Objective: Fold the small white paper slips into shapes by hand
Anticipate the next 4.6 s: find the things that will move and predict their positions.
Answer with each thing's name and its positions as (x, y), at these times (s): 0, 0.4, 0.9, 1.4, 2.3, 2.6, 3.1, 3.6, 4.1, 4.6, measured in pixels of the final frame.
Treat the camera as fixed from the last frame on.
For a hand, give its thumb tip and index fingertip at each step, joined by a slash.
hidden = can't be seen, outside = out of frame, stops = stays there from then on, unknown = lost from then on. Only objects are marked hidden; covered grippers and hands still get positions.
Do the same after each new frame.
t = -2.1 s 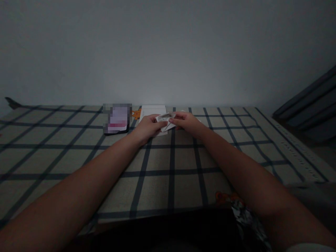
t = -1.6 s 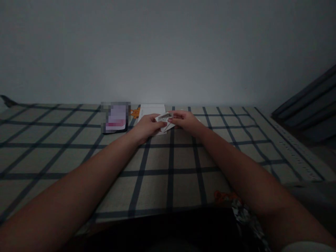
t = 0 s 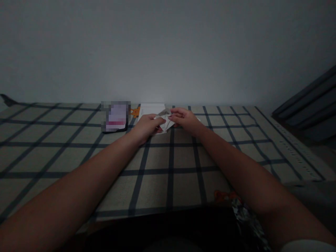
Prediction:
right hand: (168, 119)/(166, 112) (168, 119)/(166, 113) (169, 119)/(166, 112) (168, 119)/(165, 112) (167, 119)/(165, 111) (168, 118)/(166, 109) (166, 119)/(169, 121) (167, 116)/(171, 123) (166, 120)/(169, 125) (165, 120)/(168, 127)

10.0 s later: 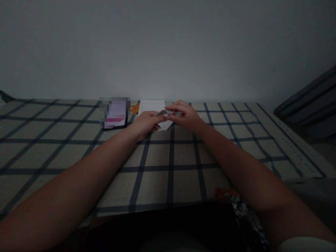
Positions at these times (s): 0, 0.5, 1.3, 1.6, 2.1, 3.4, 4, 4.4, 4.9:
left hand: (169, 118)/(166, 120) (172, 120)/(167, 122) (169, 117)/(165, 116) (170, 112)/(168, 112) (169, 110)/(167, 113) (168, 109)/(165, 111) (167, 109)/(166, 111) (164, 107)/(165, 111) (169, 113)/(166, 116)
right hand: (166, 118)/(164, 112) (167, 115)/(166, 113) (167, 115)/(166, 113) (165, 117)/(165, 116) (164, 122)/(164, 120) (165, 117)/(168, 122) stops

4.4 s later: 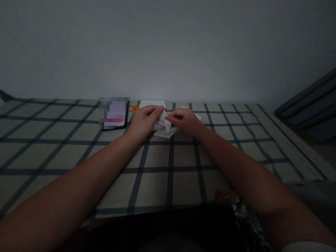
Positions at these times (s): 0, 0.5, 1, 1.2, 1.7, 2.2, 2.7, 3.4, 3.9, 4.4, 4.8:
folded white paper slip: (164, 124) (167, 125) (167, 126) (166, 125) (167, 119) (167, 117) (167, 119) (166, 118) (167, 119) (165, 117) (169, 112)
left hand: (164, 108)/(165, 111) (169, 113)/(166, 117) (169, 113)/(165, 119) (168, 111)/(163, 117) (169, 114)/(168, 115) (172, 116)/(167, 108) (171, 117)/(170, 113) (170, 117)/(168, 114) (171, 117)/(169, 119) (169, 113)/(166, 115) (163, 104)/(168, 108)
right hand: (165, 118)/(168, 123) (167, 116)/(170, 122) (166, 119)/(168, 122) (166, 122)/(169, 125) (168, 116)/(168, 116) (169, 113)/(168, 111) (170, 116)/(170, 114) (168, 115)/(171, 117) (169, 114)/(171, 114) (168, 115)/(171, 116) (172, 109)/(174, 110)

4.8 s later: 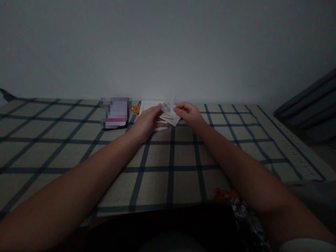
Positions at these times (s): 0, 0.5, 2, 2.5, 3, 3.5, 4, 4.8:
folded white paper slip: (170, 113) (170, 116) (171, 124) (170, 124) (170, 124) (169, 126) (166, 126) (167, 131)
left hand: (164, 104)/(169, 109) (171, 113)/(169, 116) (175, 118)/(172, 122) (171, 115)/(170, 121) (171, 116)/(171, 121) (169, 115)/(170, 117) (167, 113)/(167, 115) (171, 115)/(169, 118)
right hand: (172, 110)/(174, 111) (171, 112)/(174, 114) (170, 111)/(175, 118) (172, 109)/(173, 115) (172, 110)/(174, 116) (172, 110)/(171, 114) stops

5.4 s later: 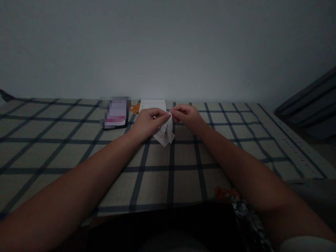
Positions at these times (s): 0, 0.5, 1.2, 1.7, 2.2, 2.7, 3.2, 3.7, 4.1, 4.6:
folded white paper slip: (165, 131) (164, 133) (164, 134) (164, 133) (166, 128) (165, 116) (169, 114) (170, 115) stops
left hand: (171, 115)/(168, 119) (172, 117)/(169, 122) (172, 117)/(169, 122) (172, 117)/(167, 123) (172, 117)/(170, 121) (166, 107)/(165, 111) (169, 110)/(169, 112) (170, 112)/(169, 113) (169, 111)/(168, 113) (171, 114)/(169, 115)
right hand: (170, 112)/(171, 115) (169, 113)/(171, 118) (168, 114)/(171, 117) (170, 111)/(174, 120) (170, 109)/(175, 113) (168, 113)/(171, 111) (171, 110)/(175, 109) (170, 111)/(173, 112) (170, 111)/(172, 112) (168, 113)/(170, 114)

